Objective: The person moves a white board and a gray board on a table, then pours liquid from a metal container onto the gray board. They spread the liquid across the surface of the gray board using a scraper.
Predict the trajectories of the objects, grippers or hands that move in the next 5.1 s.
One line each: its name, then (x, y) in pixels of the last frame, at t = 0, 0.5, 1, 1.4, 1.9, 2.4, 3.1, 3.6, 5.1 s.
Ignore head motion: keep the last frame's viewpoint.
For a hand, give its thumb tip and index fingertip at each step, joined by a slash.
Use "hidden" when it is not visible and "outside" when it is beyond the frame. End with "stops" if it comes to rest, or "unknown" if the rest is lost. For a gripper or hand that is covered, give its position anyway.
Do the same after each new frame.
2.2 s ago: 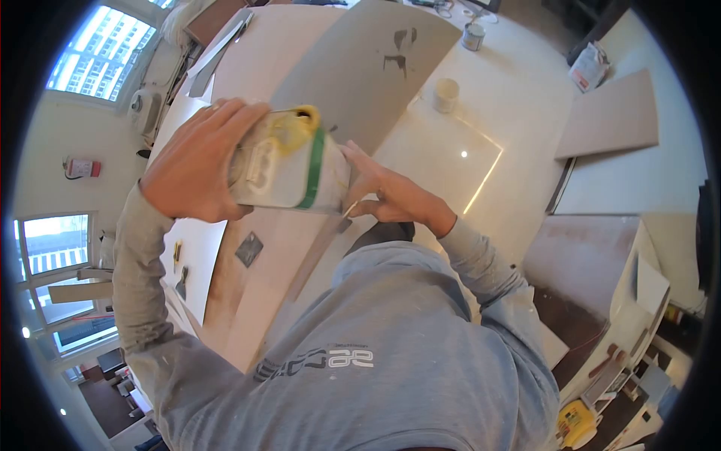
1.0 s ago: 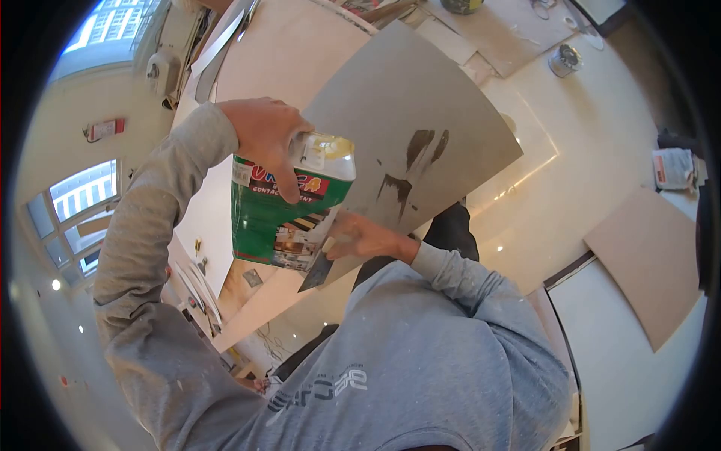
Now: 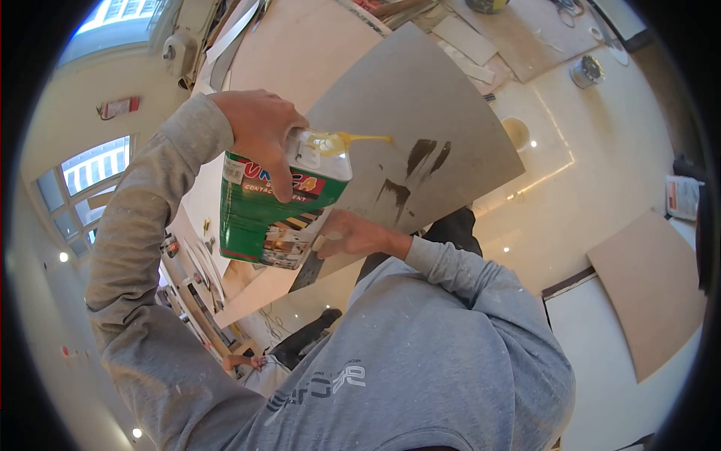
green metal contact cement can: (282, 201) (282, 203) (282, 203) (286, 200) (292, 195) (291, 195) (307, 193) (291, 180) (246, 75)
dark-bladed scraper with pale handle: (311, 266) (308, 269) (310, 269) (314, 269) (334, 250) (457, 164) (383, 159) (396, 172) (427, 162)
left hand: (277, 197)/(288, 133) (279, 203)/(291, 134) (276, 204)/(289, 136) (282, 199)/(295, 131) (269, 205)/(305, 127) (268, 208)/(302, 141) (274, 209)/(315, 146) (255, 214)/(274, 146) (230, 78)/(213, 54)
right hand: (320, 259)/(306, 240) (316, 263)/(304, 244) (320, 261)/(304, 243) (325, 260)/(307, 239) (345, 244)/(336, 229) (471, 176)/(466, 166) (421, 183)/(399, 161) (424, 187)/(412, 175) (430, 159)/(437, 150)

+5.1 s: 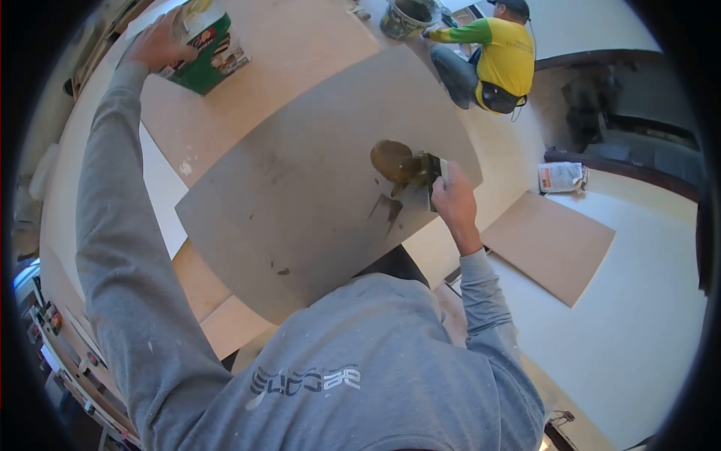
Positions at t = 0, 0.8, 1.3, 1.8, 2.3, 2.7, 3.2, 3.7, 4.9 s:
green metal contact cement can: (203, 51) (205, 79) stops
dark-bladed scraper with pale handle: (436, 180) (361, 129) (463, 152) (399, 106) (456, 154) (484, 161) (430, 103) (424, 127) (443, 105)
right hand: (442, 178)/(445, 170) (379, 135)/(366, 129) (473, 164)/(469, 154) (399, 126)/(400, 122) (472, 152)/(463, 146) (490, 151)/(489, 151) (428, 89)/(432, 87) (445, 128)/(428, 125) (444, 90)/(450, 87)

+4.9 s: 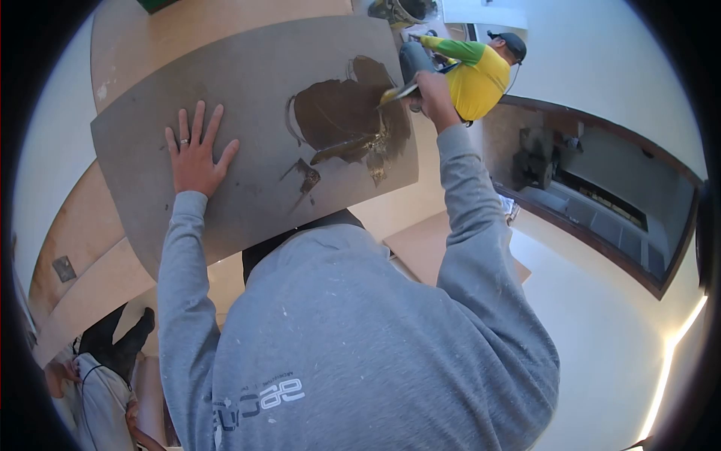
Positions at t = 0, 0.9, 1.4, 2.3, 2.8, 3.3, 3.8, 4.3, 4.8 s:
dark-bladed scraper with pale handle: (401, 92) (393, 62) (399, 75) (391, 99) (432, 133) (413, 127) (410, 77) stops
right hand: (410, 78)/(417, 77) (409, 67)/(394, 57) (414, 91)/(400, 76) (417, 111)/(400, 99) (439, 122)/(437, 120) (422, 110)/(416, 118) (417, 78)/(415, 64) (419, 74)/(417, 60) (423, 81)/(419, 70)

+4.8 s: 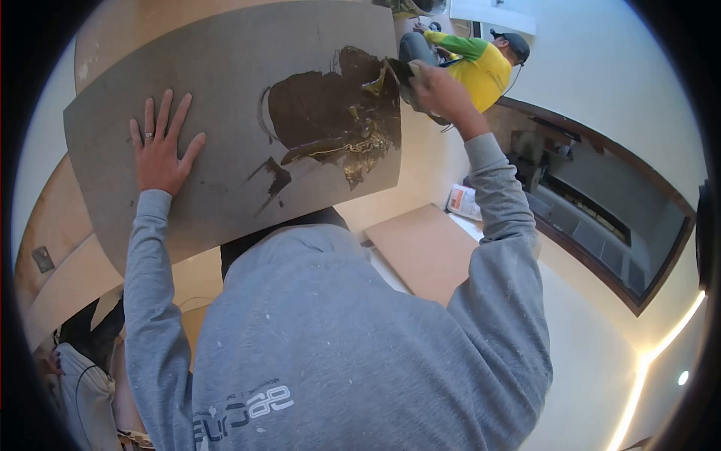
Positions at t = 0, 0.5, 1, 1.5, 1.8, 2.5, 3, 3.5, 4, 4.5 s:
dark-bladed scraper with pale handle: (402, 74) (407, 108) (393, 163) (389, 78) (401, 36) (397, 118) (413, 61) (407, 42) (392, 30) (390, 28)
right hand: (415, 79)/(412, 67) (421, 121)/(409, 107) (405, 152)/(398, 154) (396, 79)/(398, 69) (405, 37)/(406, 26) (407, 103)/(402, 107) (421, 62)/(421, 54) (420, 32)/(418, 34) (399, 36)/(400, 23) (399, 36)/(397, 19)

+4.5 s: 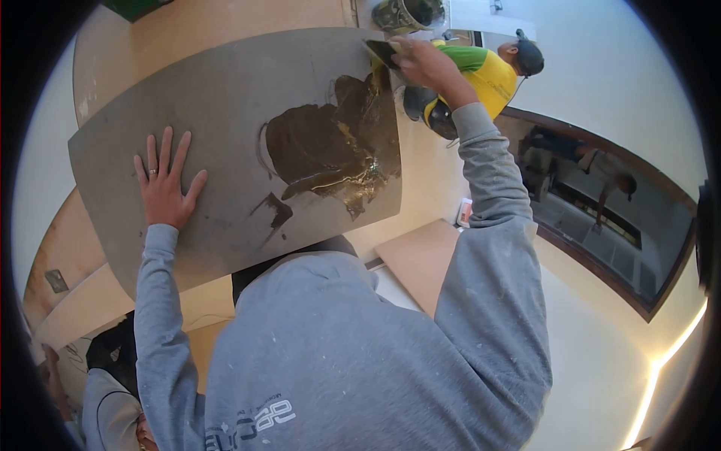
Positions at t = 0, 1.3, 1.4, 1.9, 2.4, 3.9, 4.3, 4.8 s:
dark-bladed scraper with pale handle: (384, 53) (395, 90) (394, 115) (392, 151) (386, 73) (385, 56) (404, 77) (378, 62)
right hand: (394, 61)/(391, 43) (406, 100)/(400, 85) (411, 123)/(401, 109) (408, 140)/(406, 142) (401, 56)/(398, 56) (398, 37)/(397, 41) (416, 62)/(415, 68) (386, 52)/(387, 60)

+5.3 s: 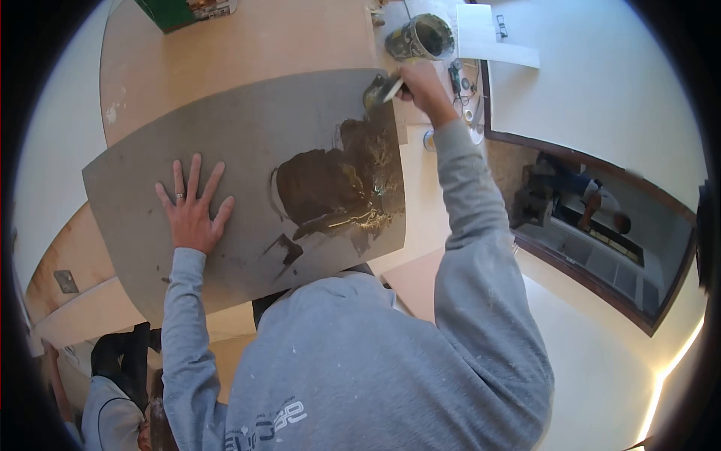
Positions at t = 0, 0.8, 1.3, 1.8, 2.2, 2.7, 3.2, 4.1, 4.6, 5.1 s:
dark-bladed scraper with pale handle: (386, 89) (397, 71) (404, 60) (408, 106) (405, 93) (416, 125) (400, 95) (428, 107) (410, 110) (405, 91)
right hand: (397, 89)/(396, 87) (405, 57)/(404, 58) (418, 54)/(414, 43) (411, 89)/(411, 87) (409, 77)/(413, 76) (419, 108)/(415, 106) (404, 79)/(410, 80) (431, 95)/(432, 88) (412, 96)/(415, 99) (404, 75)/(411, 81)

